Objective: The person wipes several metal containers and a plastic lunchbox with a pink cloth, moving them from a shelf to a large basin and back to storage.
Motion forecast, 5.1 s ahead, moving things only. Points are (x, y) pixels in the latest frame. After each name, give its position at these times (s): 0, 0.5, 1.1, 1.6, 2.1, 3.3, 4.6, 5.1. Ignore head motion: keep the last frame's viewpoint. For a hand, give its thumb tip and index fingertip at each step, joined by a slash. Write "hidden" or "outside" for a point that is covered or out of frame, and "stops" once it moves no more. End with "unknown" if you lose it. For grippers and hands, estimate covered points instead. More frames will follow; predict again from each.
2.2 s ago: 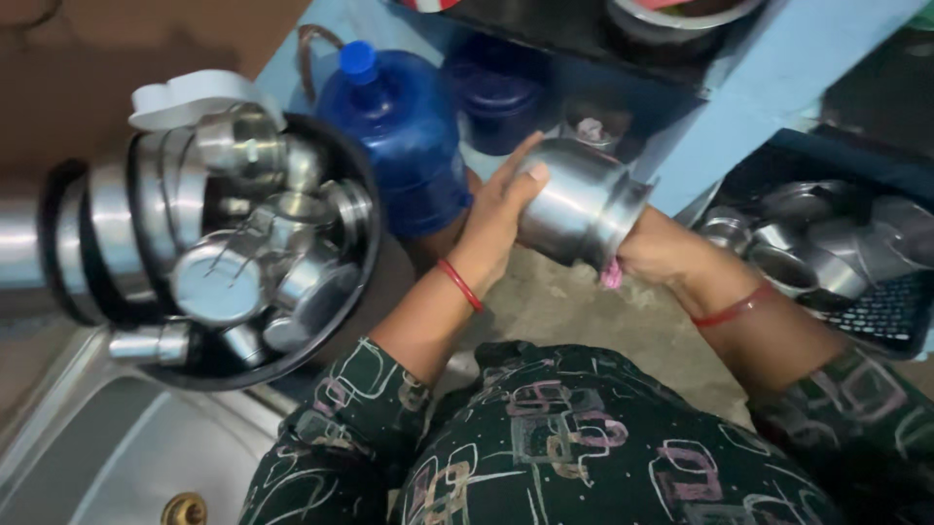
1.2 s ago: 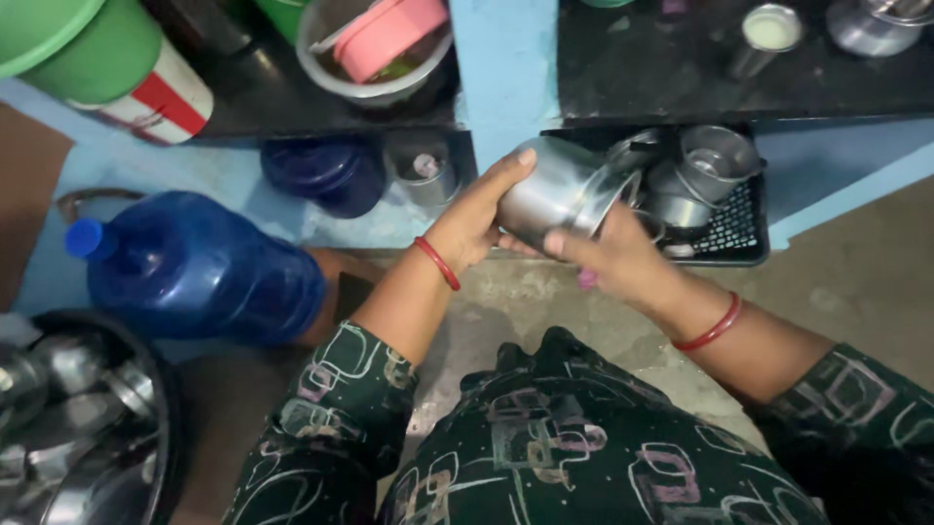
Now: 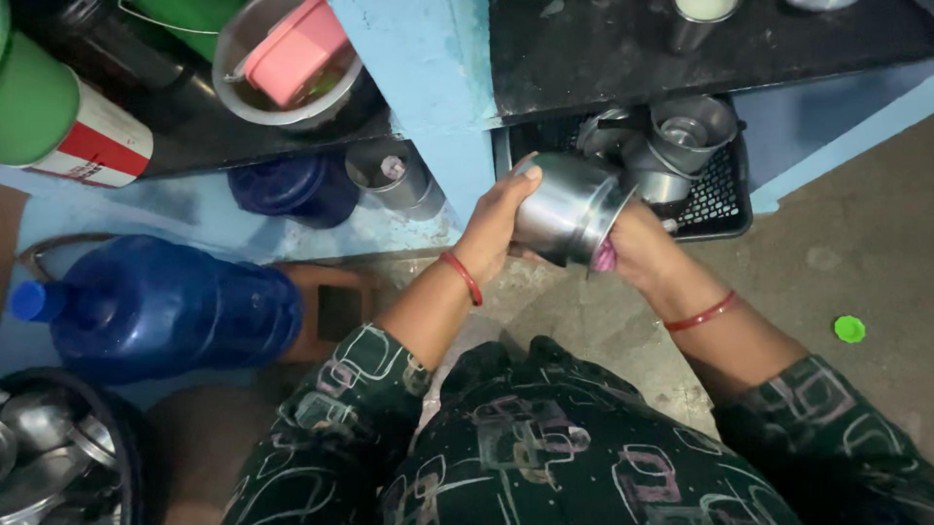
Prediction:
pink cloth: (604, 257) (590, 288) (587, 239) (587, 224) (561, 231) outside outside outside
small steel pot with flared rim: (571, 210) (549, 211) (573, 211) (565, 187) (542, 159) hidden hidden hidden
left hand: (532, 173)/(539, 162) (497, 182)/(533, 199) (529, 259)/(534, 266) (533, 237)/(544, 244) (507, 256)/(520, 255) outside outside outside
right hand: (581, 200)/(561, 189) (575, 248)/(586, 227) (587, 204)/(593, 211) (583, 189)/(586, 194) (569, 181)/(550, 200) outside outside outside

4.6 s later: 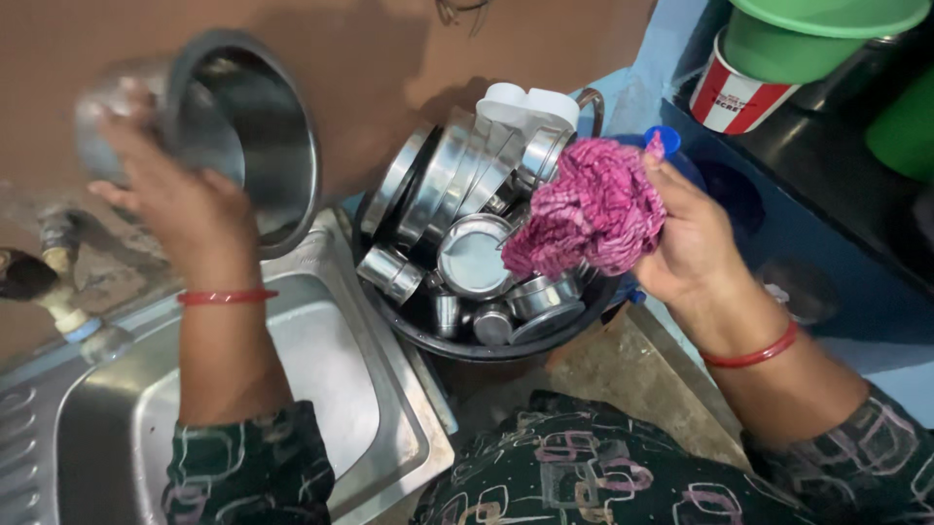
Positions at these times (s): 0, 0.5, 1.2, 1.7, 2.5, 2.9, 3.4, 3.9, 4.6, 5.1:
pink cloth: (591, 211) (758, 173) (650, 320) (663, 303) (768, 252) (773, 236) (756, 263) (704, 283) (707, 295) (696, 309)
large wide-rimmed steel pot: (212, 146) (498, 249) (723, 292) (744, 295) (679, 293) (692, 280) (711, 286) (729, 305) (754, 280) (778, 289)
left hand: (202, 179)/(129, 112) (407, 271)/(390, 205) (633, 305)/(649, 249) (661, 308)/(686, 266) (636, 301)/(640, 234) (645, 313)/(665, 271) (681, 302)/(683, 271) (693, 298)/(695, 249) (673, 268)/(673, 238) (695, 300)/(712, 275)
right hand: (653, 157)/(611, 152) (792, 118)/(730, 102) (653, 351)/(638, 292) (683, 277)/(686, 254) (717, 274)/(788, 227) (719, 229)/(758, 213) (728, 244)/(758, 224) (724, 255)/(748, 231) (686, 325)/(691, 277) (698, 291)/(718, 253)

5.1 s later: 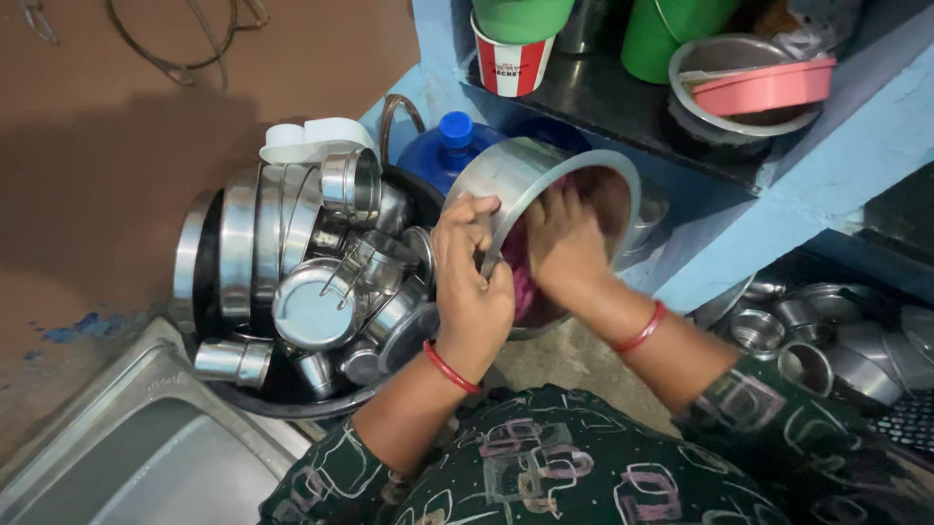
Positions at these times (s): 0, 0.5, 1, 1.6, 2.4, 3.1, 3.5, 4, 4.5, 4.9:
pink cloth: (522, 262) (528, 251) (522, 296) (746, 228) (828, 227) (865, 295) outside outside (887, 350) (925, 270)
large wide-rimmed steel pot: (543, 230) (552, 210) (579, 198) (711, 273) (921, 257) outside outside outside outside outside
left hand: (491, 263)/(487, 240) (493, 259)/(488, 240) (511, 219)/(503, 179) (623, 233)/(597, 234) (748, 258)/(725, 264) (899, 252)/(834, 255) (865, 237)/(824, 253) (885, 263)/(819, 279) (757, 203)/(773, 224) (729, 215)/(749, 231)
right hand: (519, 246)/(519, 208) (536, 239)/(535, 218) (524, 316)/(523, 262) (740, 232)/(764, 203) (782, 245)/(793, 192) (849, 310)/outside outside outside (930, 278)/(883, 265) (909, 296)/(930, 272)

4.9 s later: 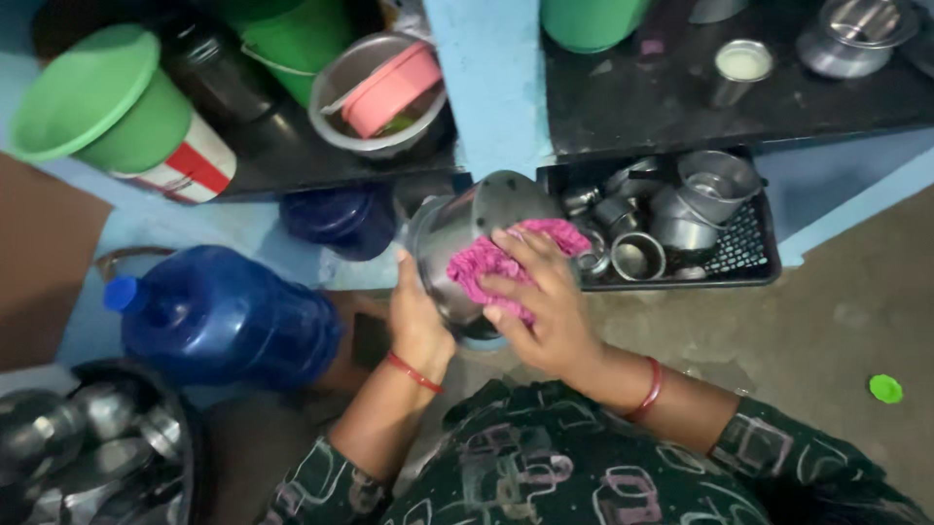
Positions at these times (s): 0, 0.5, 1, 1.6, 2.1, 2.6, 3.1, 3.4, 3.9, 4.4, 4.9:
pink cloth: (504, 262) (611, 243) (654, 303) (600, 273) (612, 270) (546, 238) (263, 368) (101, 461) (9, 484) (97, 456) (78, 481)
large wide-rimmed steel pot: (485, 251) (549, 279) (605, 258) (599, 225) (590, 217) stops
left hand: (398, 252)/(438, 243) (461, 258)/(476, 267) (542, 269)/(538, 256) (561, 353)/(558, 346) (560, 349)/(556, 345) (516, 249)/(489, 231) (193, 468)/(195, 442) outside outside outside outside
right hand: (505, 293)/(507, 262) (600, 247)/(586, 215) (648, 274)/(645, 292) (623, 243)/(612, 253) (621, 246)/(616, 254) (566, 208)/(540, 210) (271, 295)/(275, 290) (51, 407)/(56, 420) outside (69, 407)/(60, 417) (44, 426)/(33, 441)

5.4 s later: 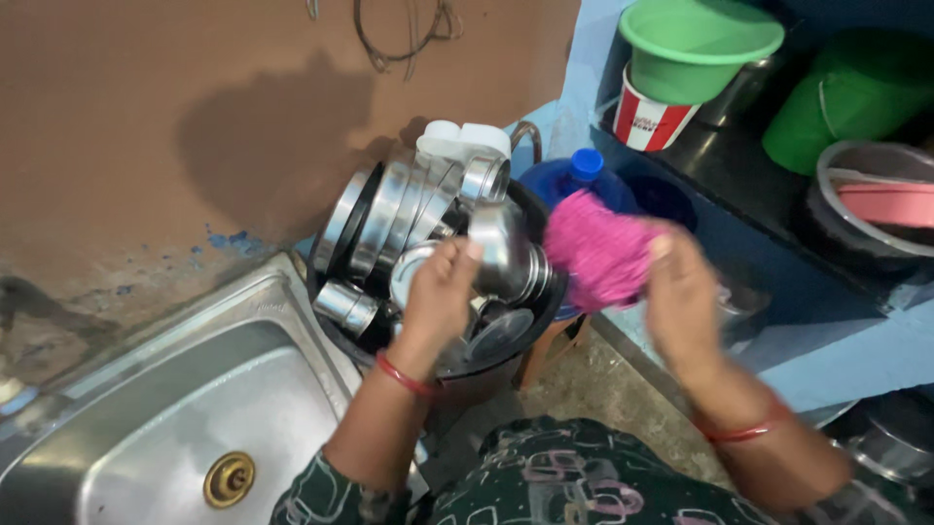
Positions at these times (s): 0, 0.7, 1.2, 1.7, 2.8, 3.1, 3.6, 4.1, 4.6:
pink cloth: (601, 251) (568, 248) (652, 233) (656, 296) (902, 448) (901, 461) (900, 477) outside (841, 500)
small steel bowl: (496, 248) (540, 232) (616, 291) (657, 257) outside outside (910, 424) outside (912, 512)
left hand: (479, 248)/(488, 255) (518, 252)/(540, 255) (551, 250)/(569, 268) (619, 240)/(634, 218) outside outside (903, 383)/(868, 376) (847, 493)/(820, 482) (843, 464)/(825, 454)
right hand: (651, 245)/(628, 226) (551, 298)/(549, 256) (682, 220)/(646, 215) (675, 302)/(702, 277) (901, 392)/(892, 355) (933, 405)/outside (887, 468)/(883, 460) outside (862, 464)/(847, 472)

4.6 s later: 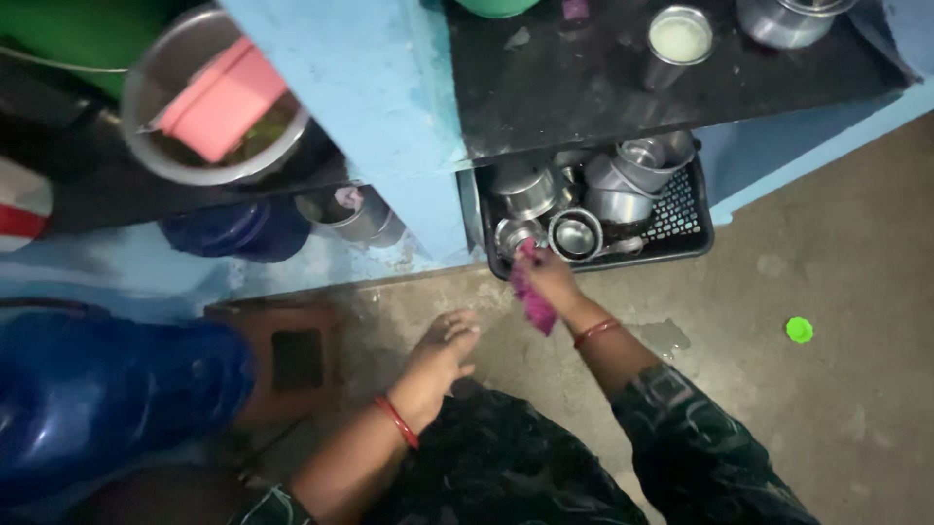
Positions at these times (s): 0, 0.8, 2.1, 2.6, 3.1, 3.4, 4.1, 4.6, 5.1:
pink cloth: (531, 292) outside outside outside outside outside (187, 446) (302, 368) (318, 468)
round steel tiffin container: outside outside outside outside outside outside (80, 488) (249, 478) (322, 376)
left hand: (472, 333)/(471, 317) outside outside outside outside outside (52, 507)/(114, 435) (170, 488)/(189, 418) (256, 372)/(300, 360)
right hand: (518, 256)/(522, 262) (45, 499)/(17, 488) outside outside outside outside (164, 502)/(156, 409) (293, 383)/(306, 362) outside/(321, 431)

